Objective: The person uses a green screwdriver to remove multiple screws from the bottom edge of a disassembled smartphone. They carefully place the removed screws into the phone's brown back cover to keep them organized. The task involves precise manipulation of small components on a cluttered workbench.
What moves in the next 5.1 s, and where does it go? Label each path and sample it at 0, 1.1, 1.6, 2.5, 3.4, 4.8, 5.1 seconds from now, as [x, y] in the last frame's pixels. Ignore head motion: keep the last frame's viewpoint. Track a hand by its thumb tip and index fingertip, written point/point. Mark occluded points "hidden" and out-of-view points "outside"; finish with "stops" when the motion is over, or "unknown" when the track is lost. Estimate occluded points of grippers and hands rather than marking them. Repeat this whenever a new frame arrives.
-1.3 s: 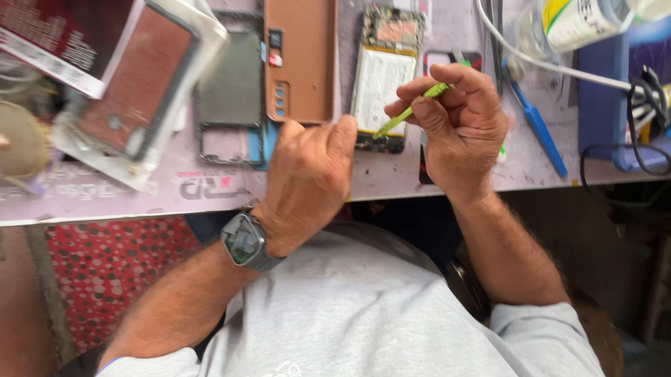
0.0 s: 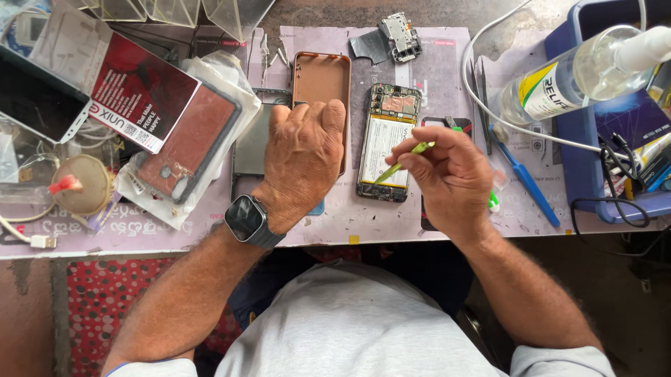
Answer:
green screwdriver: [404, 162] [328, 8] [307, 7] [355, 90] [406, 124] [401, 179] [400, 178]
tiny metal screw: hidden [275, 33] [275, 33] [300, 111] [345, 145] hidden hidden
left hand: [332, 122]/[337, 113] [302, 172]/[307, 153] [304, 166]/[304, 150] [318, 129]/[304, 116] [352, 152]/[343, 148] [354, 202]/[348, 203] [354, 201]/[350, 198]
right hand: [405, 159]/[417, 134] [330, 2]/outside outside [370, 91]/[387, 53] [425, 122]/[454, 84] [408, 186]/[428, 158] [410, 186]/[430, 159]

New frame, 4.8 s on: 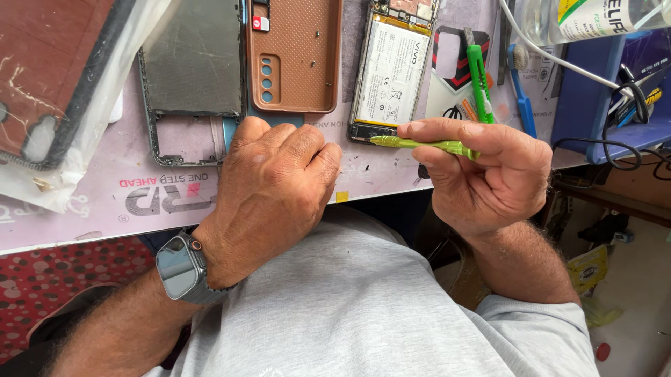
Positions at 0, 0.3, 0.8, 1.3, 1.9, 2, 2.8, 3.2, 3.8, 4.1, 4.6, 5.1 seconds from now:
green screwdriver: [421, 145] [420, 142] [419, 144] [416, 143] [415, 144] [415, 144] [404, 149] [397, 150] [388, 148] [383, 146] [389, 146] [405, 149]
left hand: [335, 162]/[327, 164] [337, 163]/[331, 158] [337, 163]/[327, 169] [336, 162]/[327, 165] [337, 163]/[328, 166] [335, 163]/[327, 166] [341, 170]/[340, 139] [342, 169]/[342, 139] [347, 173]/[346, 140] [346, 171]/[347, 142] stops
right hand: [431, 156]/[472, 119] [432, 155]/[476, 122] [428, 154]/[471, 120] [424, 155]/[465, 118] [425, 156]/[465, 119] [422, 156]/[458, 118] [399, 153]/[411, 126] [388, 169]/[406, 139] [401, 160]/[402, 141] [396, 151]/[399, 134] [405, 149]/[402, 130] [406, 170]/[420, 142]

